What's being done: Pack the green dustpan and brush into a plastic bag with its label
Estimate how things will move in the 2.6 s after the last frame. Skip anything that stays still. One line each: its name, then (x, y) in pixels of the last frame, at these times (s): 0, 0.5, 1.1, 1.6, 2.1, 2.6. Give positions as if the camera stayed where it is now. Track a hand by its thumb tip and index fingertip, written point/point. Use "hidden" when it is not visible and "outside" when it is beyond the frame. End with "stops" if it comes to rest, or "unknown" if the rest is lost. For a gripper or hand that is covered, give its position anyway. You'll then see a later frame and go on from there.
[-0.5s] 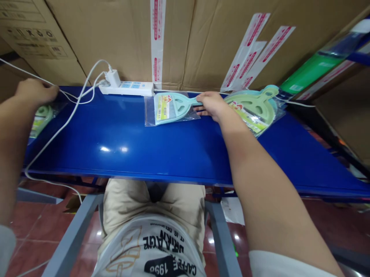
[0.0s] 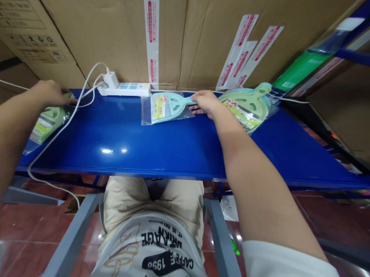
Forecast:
light blue dustpan and brush set with plastic bag: (168, 107) (168, 107) (171, 97) (166, 102) (168, 105) (170, 103)
right hand: (189, 101)/(188, 97) (191, 102)/(189, 98) (196, 96)/(194, 89) (180, 93)/(185, 97) (181, 99)/(187, 97) (194, 91)/(201, 93)

